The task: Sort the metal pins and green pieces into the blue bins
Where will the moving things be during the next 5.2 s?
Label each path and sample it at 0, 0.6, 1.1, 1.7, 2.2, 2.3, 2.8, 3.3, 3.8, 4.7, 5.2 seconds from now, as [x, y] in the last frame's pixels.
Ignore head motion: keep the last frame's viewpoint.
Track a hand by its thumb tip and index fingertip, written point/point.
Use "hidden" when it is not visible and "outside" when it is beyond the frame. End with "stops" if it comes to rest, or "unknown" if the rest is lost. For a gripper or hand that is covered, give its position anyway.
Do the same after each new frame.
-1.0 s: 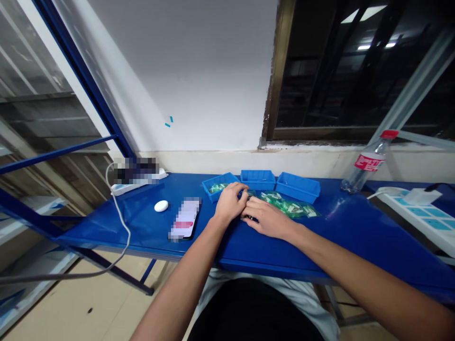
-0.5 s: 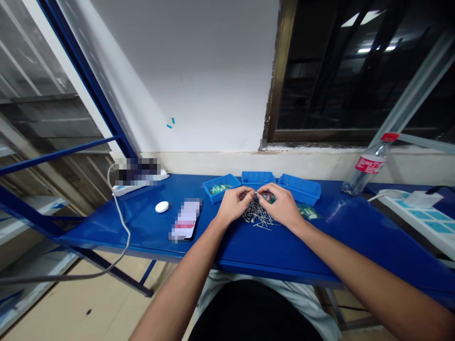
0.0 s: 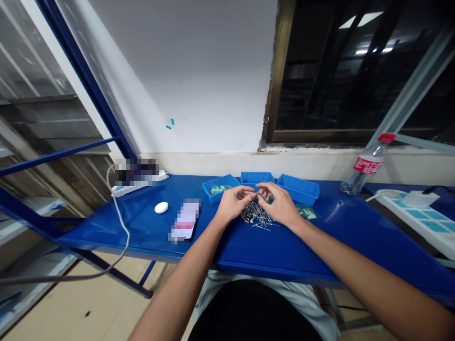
left hand: [257, 196]/[256, 192] [256, 197]/[258, 195] [253, 198]/[256, 195] [257, 197]/[259, 200] [255, 197]/[255, 193] [254, 198]/[256, 194] [254, 196]/[254, 191] [247, 194]/[250, 192] [244, 191]/[250, 189] [254, 195]/[251, 185] [259, 202]/[259, 191]
right hand: [261, 196]/[256, 189] [260, 196]/[253, 193] [257, 197]/[257, 195] [260, 195]/[256, 193] [258, 195]/[256, 192] [257, 195]/[256, 193] [258, 197]/[255, 192] [271, 181]/[268, 179] [256, 202]/[255, 202] [260, 191]/[262, 182] [259, 190]/[260, 183]

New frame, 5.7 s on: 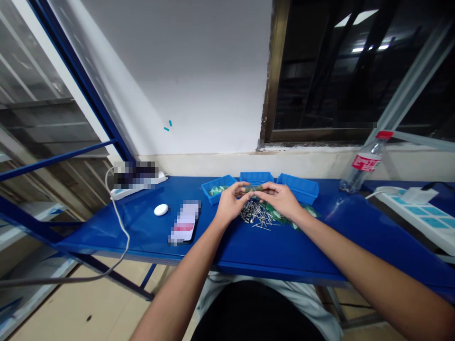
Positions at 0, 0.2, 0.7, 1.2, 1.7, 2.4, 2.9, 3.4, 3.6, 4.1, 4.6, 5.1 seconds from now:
left hand: [253, 193]/[251, 186] [256, 196]/[253, 188] [254, 195]/[251, 188] [244, 194]/[253, 192] [230, 186]/[230, 179] [240, 187]/[245, 184] [242, 187]/[246, 186] [250, 197]/[255, 192] [254, 198]/[257, 196] [253, 196]/[255, 195] [256, 196]/[256, 200] [252, 198]/[253, 195]
right hand: [257, 193]/[257, 192] [259, 191]/[262, 189] [258, 192]/[258, 186] [264, 191]/[256, 192] [261, 197]/[254, 197] [245, 215]/[244, 217] [247, 215]/[246, 218] [258, 195]/[259, 192] [258, 194]/[260, 191] [256, 196]/[258, 192] [259, 197]/[253, 194] [255, 197]/[254, 193]

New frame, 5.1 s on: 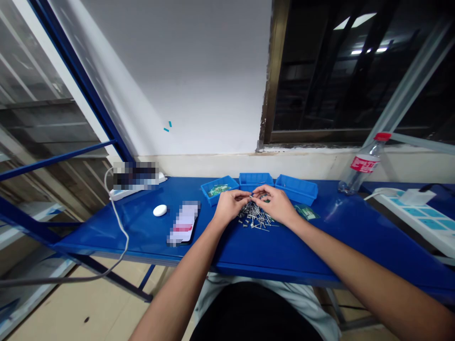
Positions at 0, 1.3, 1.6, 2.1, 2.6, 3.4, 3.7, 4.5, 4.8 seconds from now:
left hand: [251, 199]/[252, 196] [244, 192]/[244, 186] [245, 193]/[245, 187] [246, 194]/[246, 190] [246, 194]/[247, 191] [246, 195]/[248, 194] [245, 196]/[248, 196] stops
right hand: [254, 198]/[253, 194] [273, 181]/[271, 180] [286, 178]/[285, 176] [283, 181]/[282, 185] [285, 180]/[284, 185] [280, 183]/[279, 188] [277, 182]/[287, 196] stops

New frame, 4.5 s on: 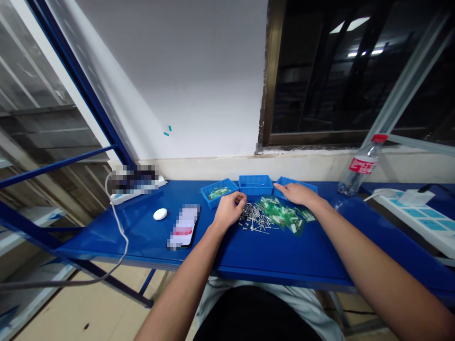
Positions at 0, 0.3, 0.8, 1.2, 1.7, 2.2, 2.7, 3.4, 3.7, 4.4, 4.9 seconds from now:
right hand: [275, 185]/[285, 197] [277, 187]/[284, 196] [278, 188]/[281, 192] [280, 199]/[280, 198] [281, 197]/[281, 197] [285, 199]/[289, 198] [291, 202]/[293, 199] [276, 170]/[282, 185] [261, 155]/[259, 164] [255, 205]/[248, 208] [254, 205]/[245, 200]

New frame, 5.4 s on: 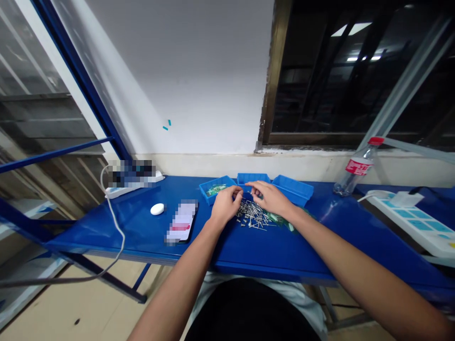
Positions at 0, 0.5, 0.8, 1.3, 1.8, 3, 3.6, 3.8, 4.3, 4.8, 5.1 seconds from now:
small metal pin: hidden hidden hidden hidden hidden [248, 191] [250, 194] [249, 192] [247, 194] [254, 187] [270, 176]
left hand: [244, 192]/[246, 193] [250, 195]/[253, 192] [252, 201]/[252, 189] [250, 196]/[248, 186] [238, 186]/[238, 181] [245, 192]/[247, 192] [250, 194]/[251, 195] [249, 195]/[250, 192] [247, 197]/[246, 186] [242, 191]/[243, 184] [238, 186]/[239, 182]
right hand: [255, 196]/[245, 188] [250, 199]/[248, 196] [251, 195]/[251, 199] [251, 198]/[248, 200] [260, 185]/[261, 190] [250, 193]/[252, 189] [253, 195]/[249, 193] [252, 193]/[249, 192] [249, 196]/[249, 191] [257, 189]/[252, 187] [271, 177]/[269, 175]

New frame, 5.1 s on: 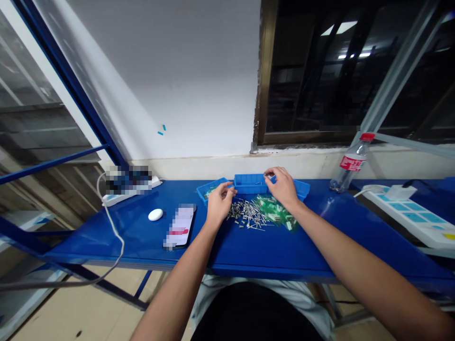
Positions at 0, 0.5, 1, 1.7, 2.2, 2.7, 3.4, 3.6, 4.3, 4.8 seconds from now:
left hand: [234, 188]/[235, 184] [235, 188]/[235, 184] [234, 188]/[235, 185] [234, 188]/[236, 185] [244, 194]/[246, 191] [245, 195]/[249, 198] [245, 198]/[244, 191] [245, 197]/[242, 186] [235, 189]/[231, 181] [236, 191]/[233, 182]
right hand: [267, 177]/[265, 175] [273, 176]/[277, 180] [244, 208]/[238, 206] [236, 221]/[233, 223] [250, 190]/[250, 185] [250, 196]/[245, 193] [247, 197]/[248, 193] [249, 197]/[247, 192] [255, 191]/[250, 190] [250, 200]/[246, 200]

